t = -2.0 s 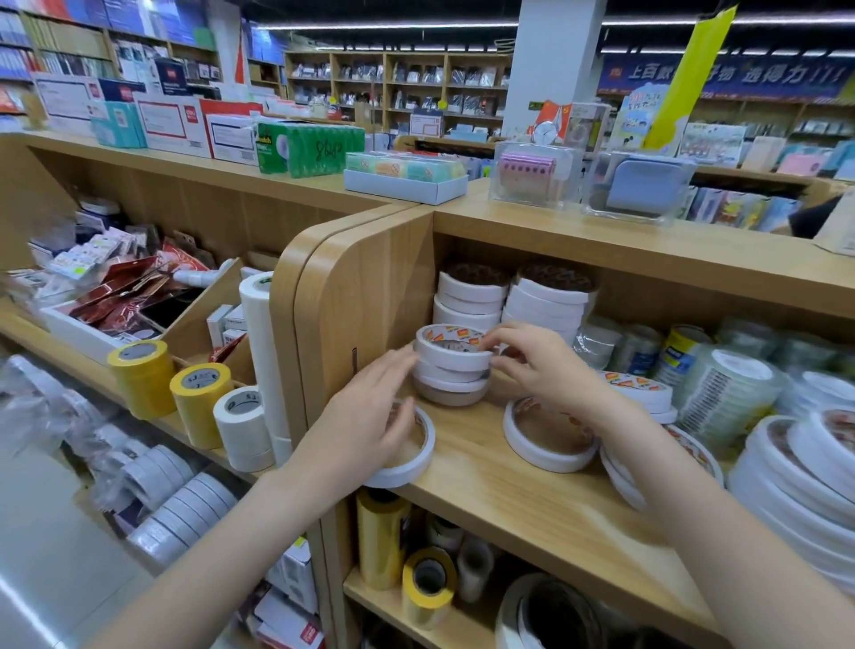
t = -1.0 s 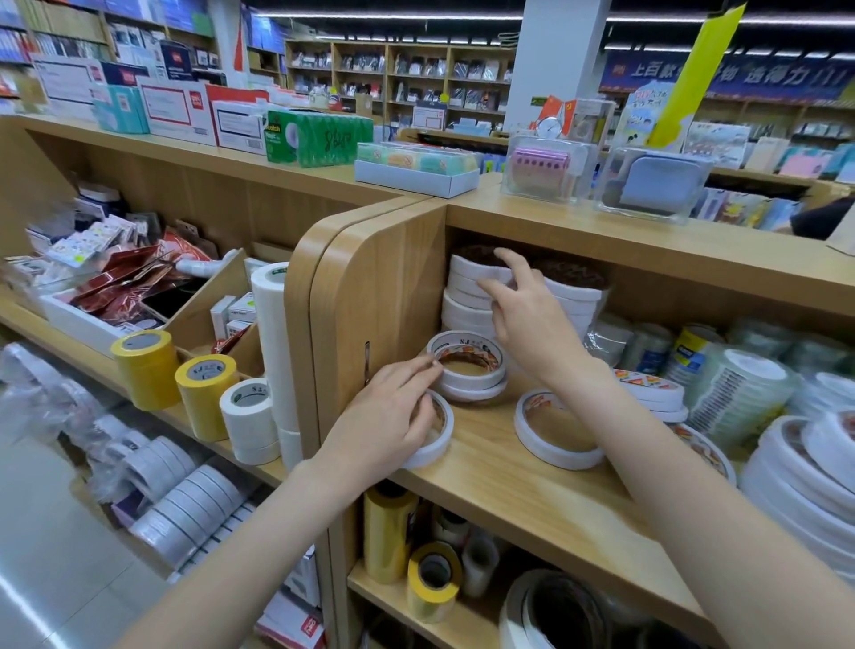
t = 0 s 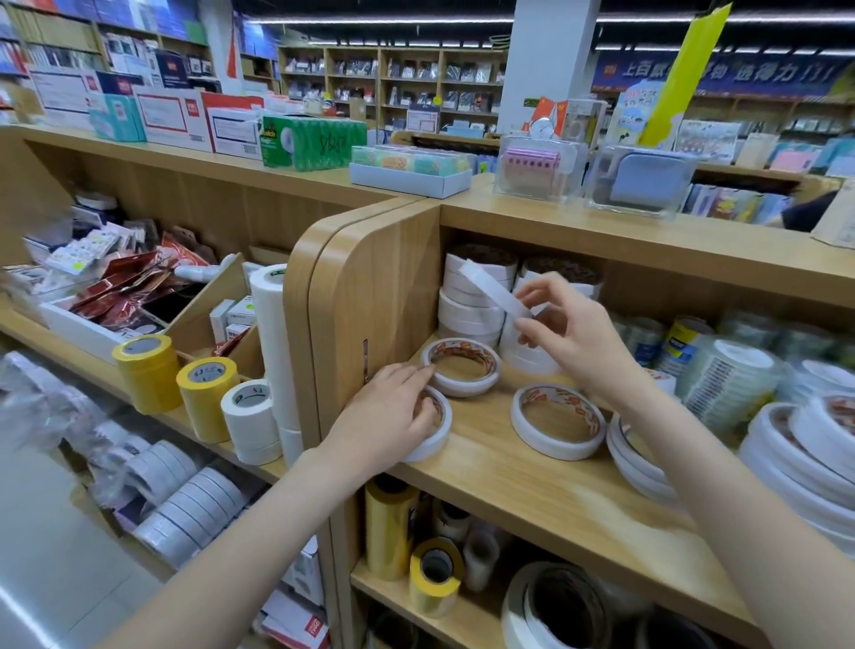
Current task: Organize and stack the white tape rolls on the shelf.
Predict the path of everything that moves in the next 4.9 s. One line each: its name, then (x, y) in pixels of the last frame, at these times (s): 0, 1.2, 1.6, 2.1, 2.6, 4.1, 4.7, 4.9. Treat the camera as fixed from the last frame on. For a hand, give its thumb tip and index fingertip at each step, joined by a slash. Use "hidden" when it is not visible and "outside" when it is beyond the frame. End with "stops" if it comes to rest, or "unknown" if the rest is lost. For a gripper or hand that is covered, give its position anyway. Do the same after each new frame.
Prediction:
white tape roll: (496, 290) (481, 253) stops
pair of white tape rolls: (461, 367) (459, 368) (474, 370) (483, 368) (512, 346) (503, 381) stops
white tape roll: (422, 424) (421, 422) (411, 413) (425, 387) (441, 370) (571, 284) (567, 272) (558, 269)
left hand: (431, 385)/(437, 347) (432, 394)/(426, 404) (452, 430)/(430, 432) (443, 385)/(430, 390) (422, 381)/(433, 371) (489, 318)/(488, 263) (472, 340)/(480, 277) (475, 331)/(480, 275)
right hand: (514, 320)/(513, 300) (486, 386)/(470, 378) (498, 380)/(492, 362) (487, 406)/(480, 370) (519, 377)/(522, 358) (585, 316)/(595, 302) (587, 339)/(581, 290) (594, 339)/(568, 284)

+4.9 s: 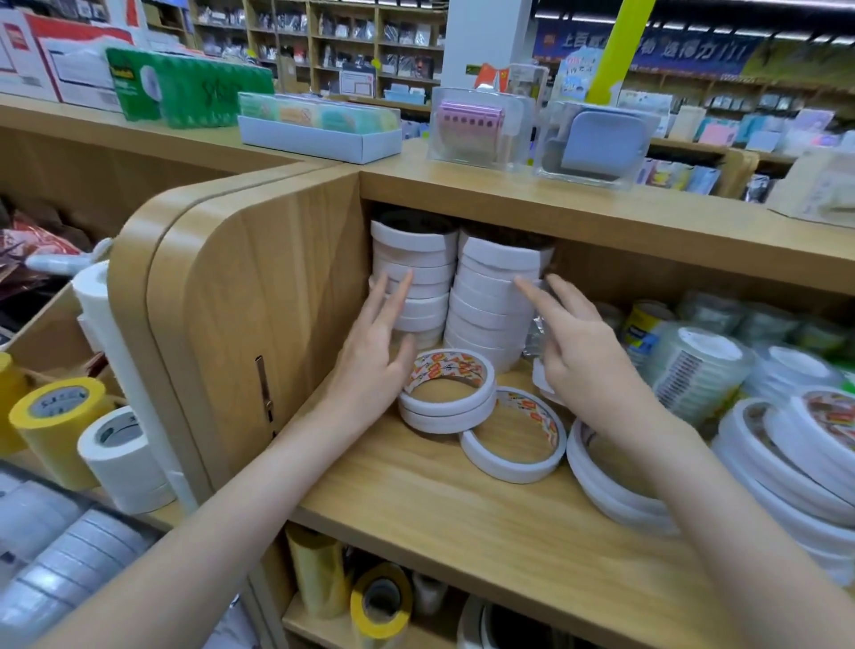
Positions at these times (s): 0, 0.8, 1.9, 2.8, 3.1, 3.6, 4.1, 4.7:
pair of white tape rolls: (448, 389) (448, 389) (407, 388) (373, 397) (387, 395) (406, 399) (395, 399) (386, 385)
white tape roll: (513, 435) (513, 435) (505, 419) (397, 357) (399, 354) (405, 363) (395, 364) (382, 352)
white tape roll: (545, 375) (545, 375) (545, 375) (545, 375) (586, 390) (581, 385) (490, 425) (501, 395)
white tape roll: (640, 463) (640, 463) (640, 463) (640, 463) (640, 463) (594, 438) (491, 477) (503, 444)
left hand: (412, 330)/(415, 262) (417, 342)/(428, 296) (405, 425)/(391, 418) (360, 416)/(335, 338) (372, 412)/(386, 361) (400, 397)/(407, 358) (391, 390)/(383, 381) (377, 378)/(356, 353)
right hand: (550, 334)/(519, 270) (535, 336)/(526, 248) (527, 449)/(525, 445) (435, 393)/(420, 363) (594, 384)/(578, 360) (587, 407)/(588, 392) (498, 455)/(498, 436) (516, 433)/(532, 415)

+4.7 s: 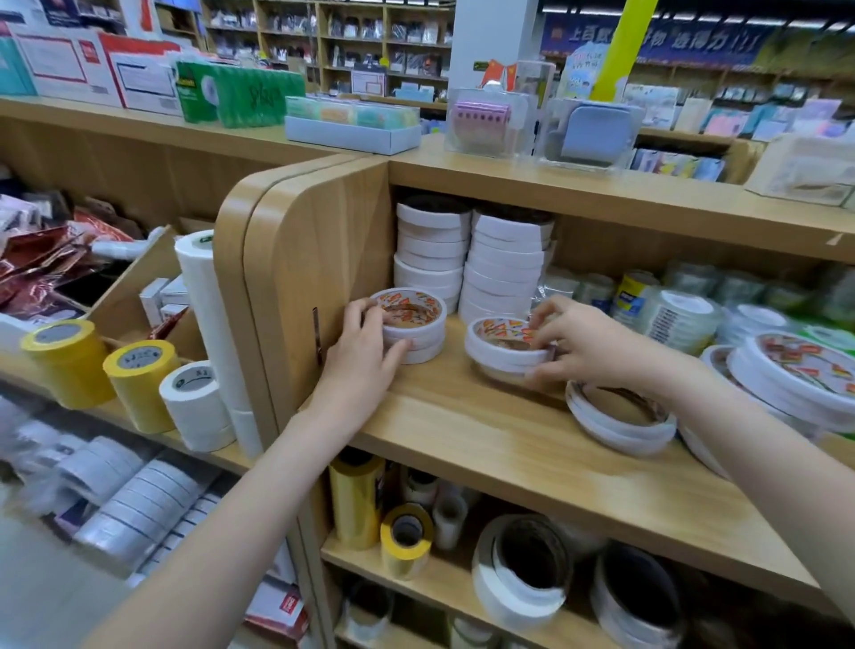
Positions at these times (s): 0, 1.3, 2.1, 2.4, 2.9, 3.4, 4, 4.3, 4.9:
pair of white tape rolls: (412, 341) (422, 361) (410, 386) stops
white tape roll: (407, 314) (417, 329) (408, 357) stops
white tape roll: (509, 343) (505, 372) stops
white tape roll: (510, 371) (522, 394) stops
left hand: (405, 333)/(386, 314) (443, 328)/(420, 301) (424, 285)/(414, 286) (424, 275)/(417, 284) (437, 272)/(426, 285) (424, 239)/(419, 200) (413, 254)/(428, 212) (409, 273)/(419, 263) (424, 238)/(419, 249)
right hand: (521, 376)/(535, 363) (470, 335)/(435, 313) (457, 314)/(453, 268) (454, 314)/(453, 263) (443, 323)/(451, 274) (461, 290)/(458, 218) (457, 303)/(461, 246) (460, 294)/(465, 230) (446, 312)/(455, 251)

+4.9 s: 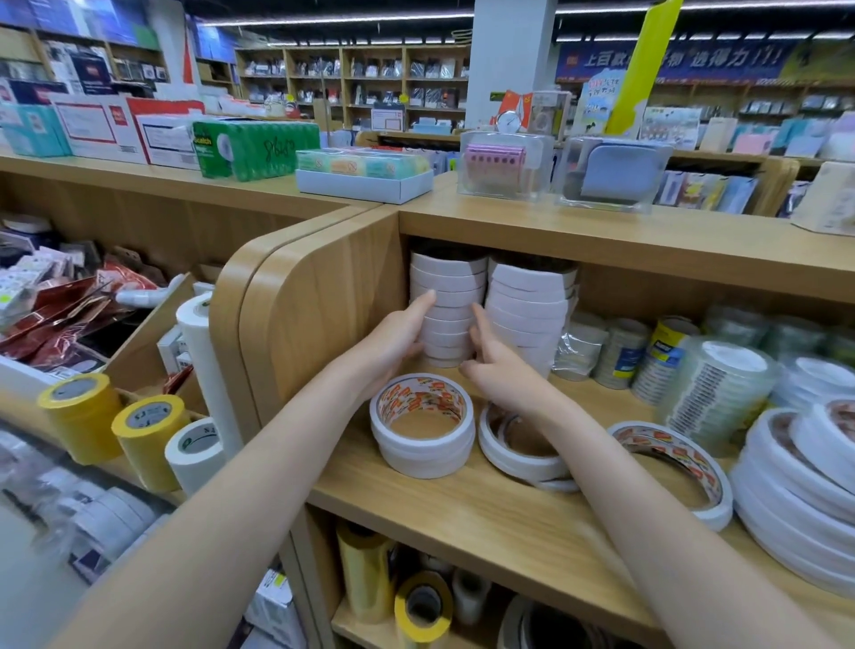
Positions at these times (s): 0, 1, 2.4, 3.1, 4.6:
pair of white tape rolls: (423, 448) (423, 448) (436, 446) (436, 448) (432, 396)
white tape roll: (422, 415) (422, 415) (431, 409) (436, 411) (428, 368)
white tape roll: (526, 443) (526, 443) (528, 434) (543, 428) (501, 401)
white tape roll: (545, 468) (545, 468) (545, 470) (542, 463) (500, 430)
left hand: (436, 290)/(432, 297) (468, 296)/(477, 320) (458, 459)/(437, 428) (441, 465)/(436, 455) (435, 383)/(423, 372)
right hand: (461, 366)/(470, 298) (563, 342)/(571, 300) (550, 471)/(544, 463) (545, 458)/(555, 452) (504, 433)/(506, 379)

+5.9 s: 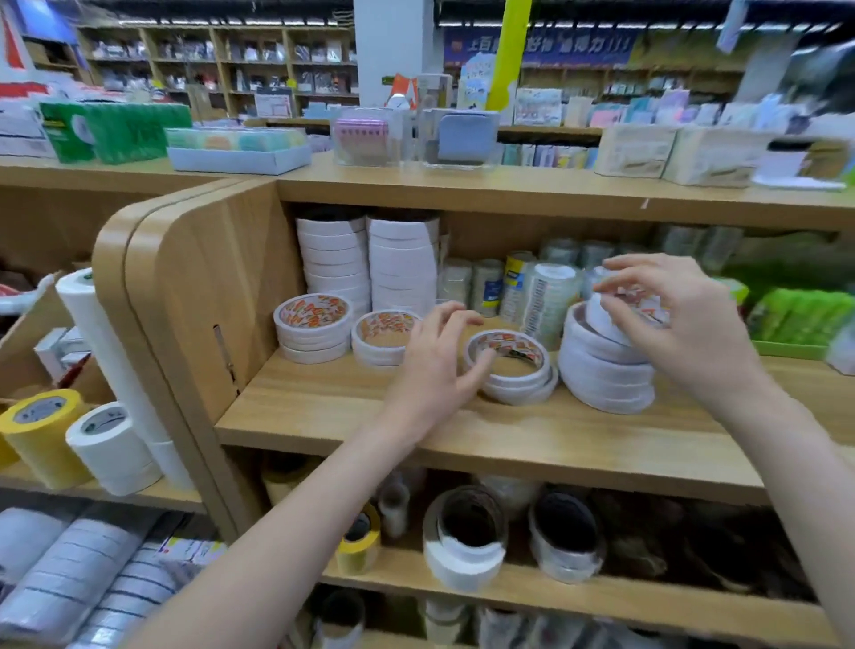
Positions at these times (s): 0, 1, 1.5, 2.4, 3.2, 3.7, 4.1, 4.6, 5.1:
pair of white tape rolls: (510, 365) (478, 374) (470, 375) (311, 285) (302, 286) (305, 291) (293, 288) (295, 294) (312, 298)
pair of white tape rolls: (631, 312) (561, 310) (552, 311) (399, 308) (393, 304) (384, 306) (383, 308) (378, 303) (381, 310)
left hand: (492, 350)/(476, 321) (488, 406)/(465, 345) (459, 401)/(453, 388) (326, 320)/(320, 303) (315, 326)/(313, 319) (305, 327)/(336, 286) (306, 349)/(299, 287) (322, 362)/(282, 312) (328, 371)/(303, 339)
right hand: (596, 303)/(593, 292) (550, 344)/(578, 293) (571, 350)/(571, 333) (402, 337)/(400, 314) (414, 342)/(429, 330) (404, 350)/(414, 334) (400, 368)/(383, 289) (389, 320)/(426, 277) (393, 348)/(433, 278)

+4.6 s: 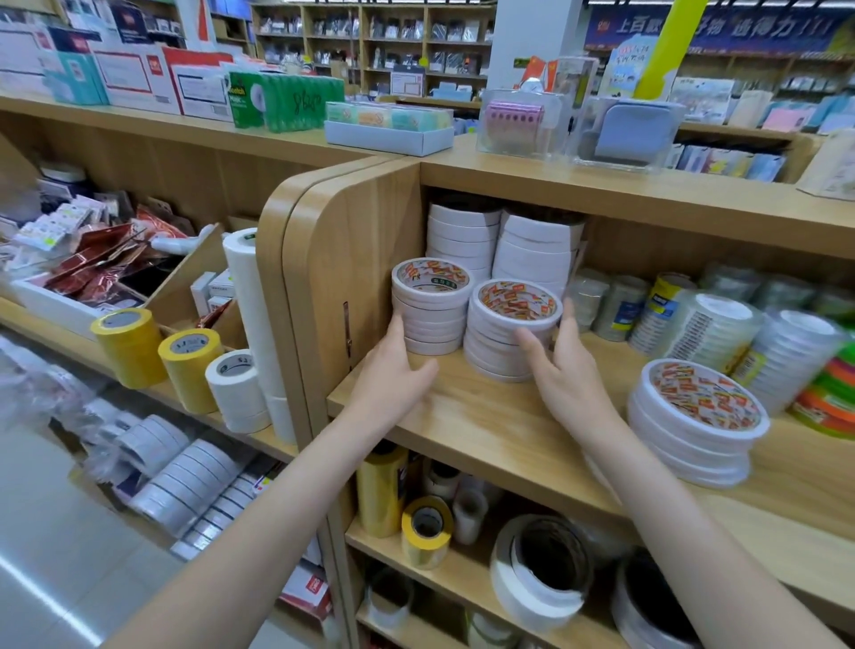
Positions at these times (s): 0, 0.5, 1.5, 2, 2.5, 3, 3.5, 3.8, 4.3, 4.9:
pair of white tape rolls: (688, 451) (688, 451) (688, 451) (650, 448) (581, 410) (449, 270) (439, 266) stops
pair of white tape rolls: (696, 423) (696, 423) (696, 423) (662, 419) (618, 384) (524, 288) (520, 301) stops
white tape roll: (703, 396) (703, 396) (703, 396) (670, 390) (637, 355) (533, 261) (527, 270) (521, 269) (465, 229) (443, 214)
left hand: (433, 357)/(402, 298) (436, 367)/(416, 328) (500, 367)/(510, 318) (650, 481)/(620, 384) (632, 451)/(571, 340) (458, 284)/(419, 230) (443, 284)/(401, 242) (435, 305)/(402, 247) (420, 320)/(390, 260) (430, 325)/(398, 251)
right hand: (512, 328)/(559, 288) (508, 357)/(569, 290) (686, 360)/(689, 331) (664, 438)/(665, 411) (634, 424)/(643, 394) (507, 307)/(545, 248) (509, 311)/(557, 251) (538, 294)/(536, 276) (479, 243)/(482, 241) (460, 239)/(456, 238)

